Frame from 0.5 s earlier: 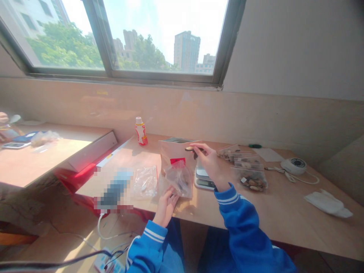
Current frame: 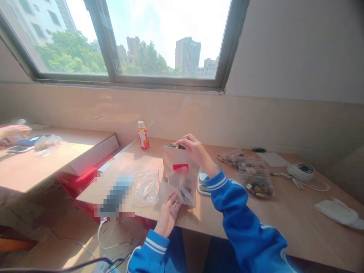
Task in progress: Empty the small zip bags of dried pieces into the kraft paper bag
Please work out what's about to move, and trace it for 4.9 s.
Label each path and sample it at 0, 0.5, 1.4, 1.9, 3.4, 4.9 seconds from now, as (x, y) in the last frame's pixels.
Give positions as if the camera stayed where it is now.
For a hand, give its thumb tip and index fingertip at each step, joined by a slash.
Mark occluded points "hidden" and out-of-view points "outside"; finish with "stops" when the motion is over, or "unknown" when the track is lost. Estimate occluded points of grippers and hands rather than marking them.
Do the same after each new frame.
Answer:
small clear zip bag: (181, 187) (181, 186) (180, 189) (179, 190) (168, 189) (173, 199)
left hand: (176, 196)/(175, 192) (176, 197)/(174, 191) (179, 198)/(175, 192) (177, 197)/(174, 191) (168, 197)/(167, 190) (166, 193)/(164, 194)
right hand: (182, 144)/(175, 146) (197, 157)/(187, 156) (182, 199)/(181, 194) (188, 193)/(185, 192) (180, 193)/(180, 190) (186, 176)/(182, 179)

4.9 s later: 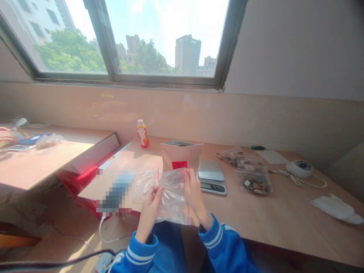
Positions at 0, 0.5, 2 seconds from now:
small clear zip bag: (172, 196) (151, 179) (148, 183)
left hand: (165, 189)/(163, 190) (142, 176)/(141, 176) (126, 182)/(108, 178)
right hand: (185, 173)/(181, 176) (192, 186)/(188, 189) (255, 174)/(253, 167)

